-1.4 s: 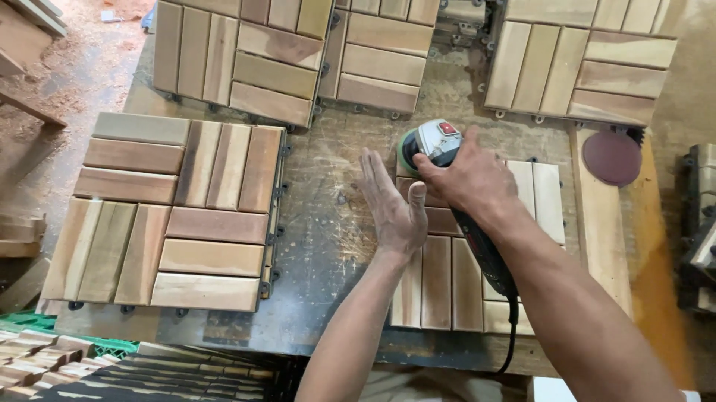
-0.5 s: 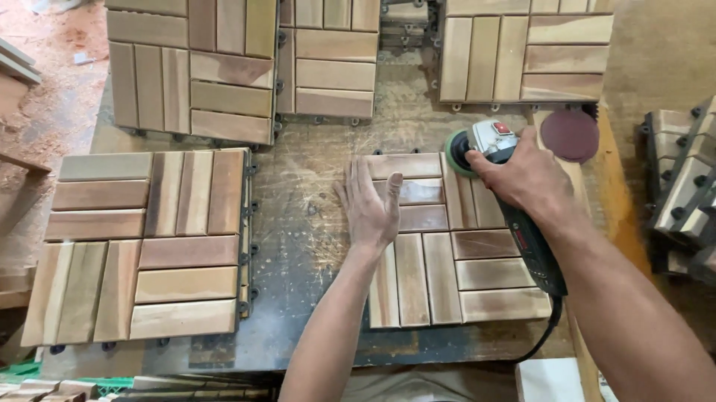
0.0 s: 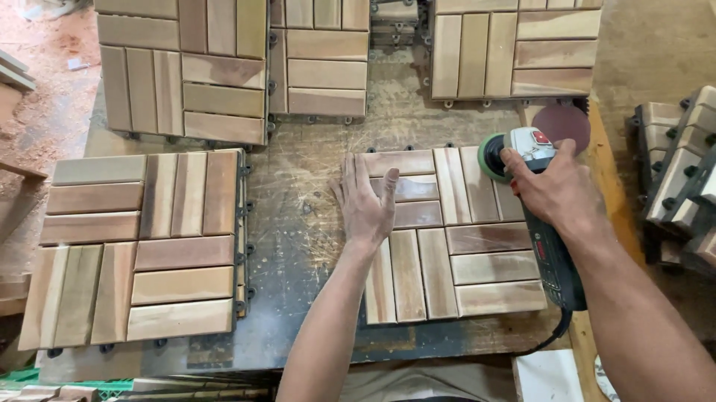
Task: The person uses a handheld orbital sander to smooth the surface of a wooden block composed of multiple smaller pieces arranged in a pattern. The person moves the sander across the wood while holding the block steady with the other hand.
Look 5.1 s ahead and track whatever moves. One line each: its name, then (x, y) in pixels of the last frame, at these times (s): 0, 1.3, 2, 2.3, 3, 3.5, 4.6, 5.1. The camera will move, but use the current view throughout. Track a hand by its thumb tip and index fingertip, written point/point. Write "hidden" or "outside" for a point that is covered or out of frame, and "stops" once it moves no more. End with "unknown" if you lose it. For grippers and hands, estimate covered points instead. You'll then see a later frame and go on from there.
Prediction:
corded handheld sander with green pad: (541, 210) (494, 236) (426, 231) (410, 239) (461, 276) (517, 266) (494, 202) (527, 208)
left hand: (393, 174)/(358, 155) (395, 173)/(360, 157) (348, 231)/(336, 203) (328, 258)/(314, 221) (342, 255)/(326, 219) (421, 252)/(368, 212) (421, 185)/(390, 155) (420, 185)/(389, 149)
right hand: (506, 151)/(556, 158) (452, 192)/(507, 183) (375, 202)/(428, 179) (359, 213)/(406, 188) (411, 246)/(458, 222) (468, 221)/(523, 213) (449, 165)/(499, 149) (484, 161)/(541, 154)

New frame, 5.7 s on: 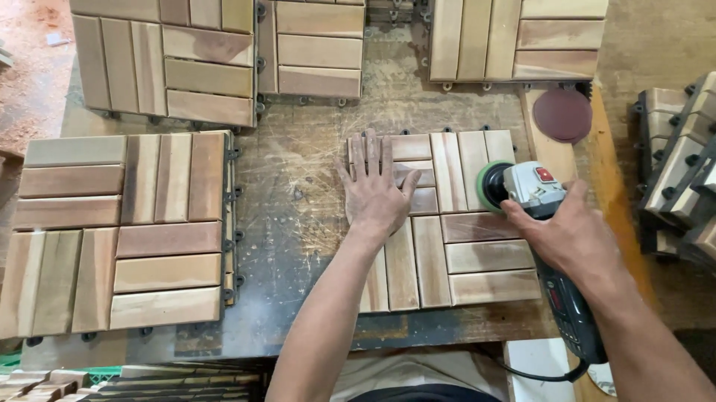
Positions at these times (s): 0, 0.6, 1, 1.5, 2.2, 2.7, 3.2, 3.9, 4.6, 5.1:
corded handheld sander with green pad: (548, 248) (557, 209) (553, 180) (550, 227) (532, 272) (534, 282) (576, 302) (520, 301) (568, 294) (512, 318)
left hand: (418, 171)/(386, 134) (420, 174)/(385, 134) (421, 174)/(386, 134) (423, 174)/(386, 134) (414, 170)/(385, 136) (401, 167)/(382, 137) (406, 168)/(383, 138) (405, 167)/(384, 137) (409, 172)/(387, 140) (406, 167)/(385, 135)
right hand: (507, 202)/(573, 187) (517, 159)/(587, 146) (514, 130)/(582, 123) (511, 180)/(577, 162) (487, 229)/(541, 220) (486, 239)/(541, 232) (539, 250)/(598, 255) (473, 263)/(528, 247) (527, 263)/(591, 261) (472, 292)/(519, 270)

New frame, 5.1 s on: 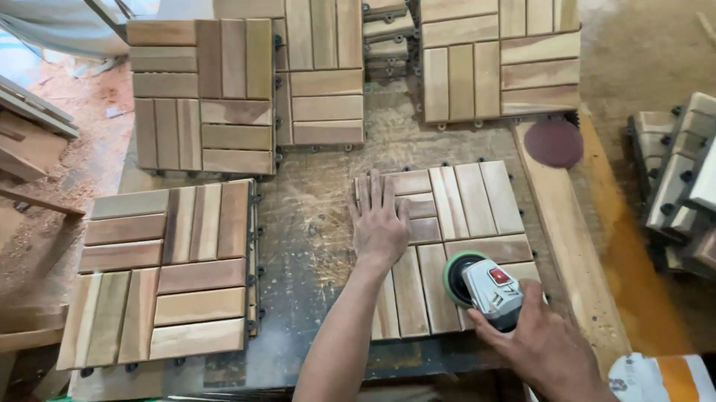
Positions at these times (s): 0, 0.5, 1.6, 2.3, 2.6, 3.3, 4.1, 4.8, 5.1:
corded handheld sander with green pad: (515, 338) (581, 354) (540, 369) (577, 379) (526, 399) (495, 323) (461, 300) (444, 352) (447, 302)
left hand: (407, 201)/(387, 174) (412, 205)/(389, 177) (410, 205)/(390, 179) (408, 206)/(389, 180) (409, 206)/(389, 179) (369, 200)/(371, 183) (337, 197)/(364, 177) (307, 208)/(349, 183) (292, 266)/(332, 235)
right hand: (473, 313)/(520, 291) (540, 310)/(601, 316) (492, 327)/(548, 310) (528, 338)/(590, 329) (483, 370)/(530, 340) (446, 311)/(490, 268) (410, 284)/(447, 243) (401, 350)/(430, 294) (398, 291)/(434, 248)

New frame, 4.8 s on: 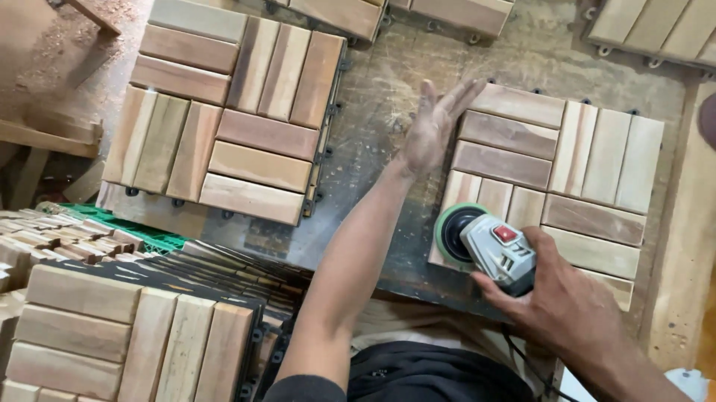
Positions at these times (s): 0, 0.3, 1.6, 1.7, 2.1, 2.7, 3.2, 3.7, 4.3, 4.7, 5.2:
corded handheld sander with green pad: (526, 301) (555, 254) (534, 293) (541, 282) (549, 234) (545, 176) (580, 142) (657, 206) (669, 258) (578, 271) (518, 308)
left hand: (421, 90)/(472, 78) (383, 153)/(427, 136) (423, 242)/(417, 211) (439, 257)/(427, 220) (465, 274)/(442, 223) (468, 275)/(442, 222) (469, 275)/(444, 225) (471, 276)/(448, 225) (467, 275)/(447, 227) (465, 277)/(440, 222) (448, 285)/(428, 228)
right hand: (477, 283)/(526, 239) (501, 223)/(556, 191) (482, 274)/(530, 231) (487, 258)/(538, 216) (497, 207)/(550, 167) (494, 142)/(550, 112) (537, 89)/(604, 76) (628, 142)/outside (638, 193)/(704, 202) (532, 227)/(592, 195) (472, 285)/(517, 234)

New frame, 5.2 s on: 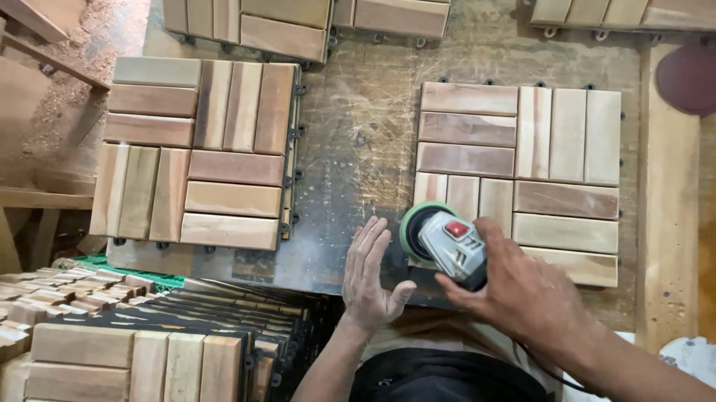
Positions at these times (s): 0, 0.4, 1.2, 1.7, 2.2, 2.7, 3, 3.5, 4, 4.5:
corded handheld sander with green pad: (488, 299) (561, 224) (547, 211) (559, 302) (599, 223) (646, 274) (649, 245) outside (674, 209) (646, 178)
left hand: (412, 287)/(387, 234) (433, 273)/(402, 225) (433, 259)/(420, 211) (463, 155)/(450, 111) (474, 130)/(469, 89) (474, 129)/(467, 90) (470, 128)/(465, 90) stops
right hand: (439, 283)/(479, 225) (506, 193)/(556, 157) (491, 183)/(537, 152) (508, 285)/(553, 232) (548, 181)/(603, 150) (601, 226)/(669, 205) (604, 193)/(674, 170) (688, 171)/outside (648, 199)/(645, 202) (622, 171)/(677, 113)

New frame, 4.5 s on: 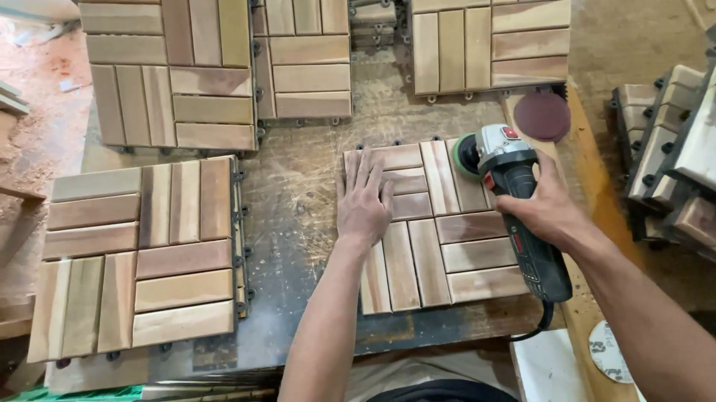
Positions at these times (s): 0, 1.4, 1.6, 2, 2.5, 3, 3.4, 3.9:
corded handheld sander with green pad: (519, 203) (527, 203) (529, 200) (512, 197) (506, 189) (514, 192) (511, 186) (471, 195)
right hand: (498, 202)/(525, 153) (506, 201)/(529, 141) (507, 198)/(529, 130) (486, 194)/(499, 126) (459, 170)/(497, 120) (478, 166)/(502, 120) (473, 150)/(505, 113) (431, 163)/(455, 127)

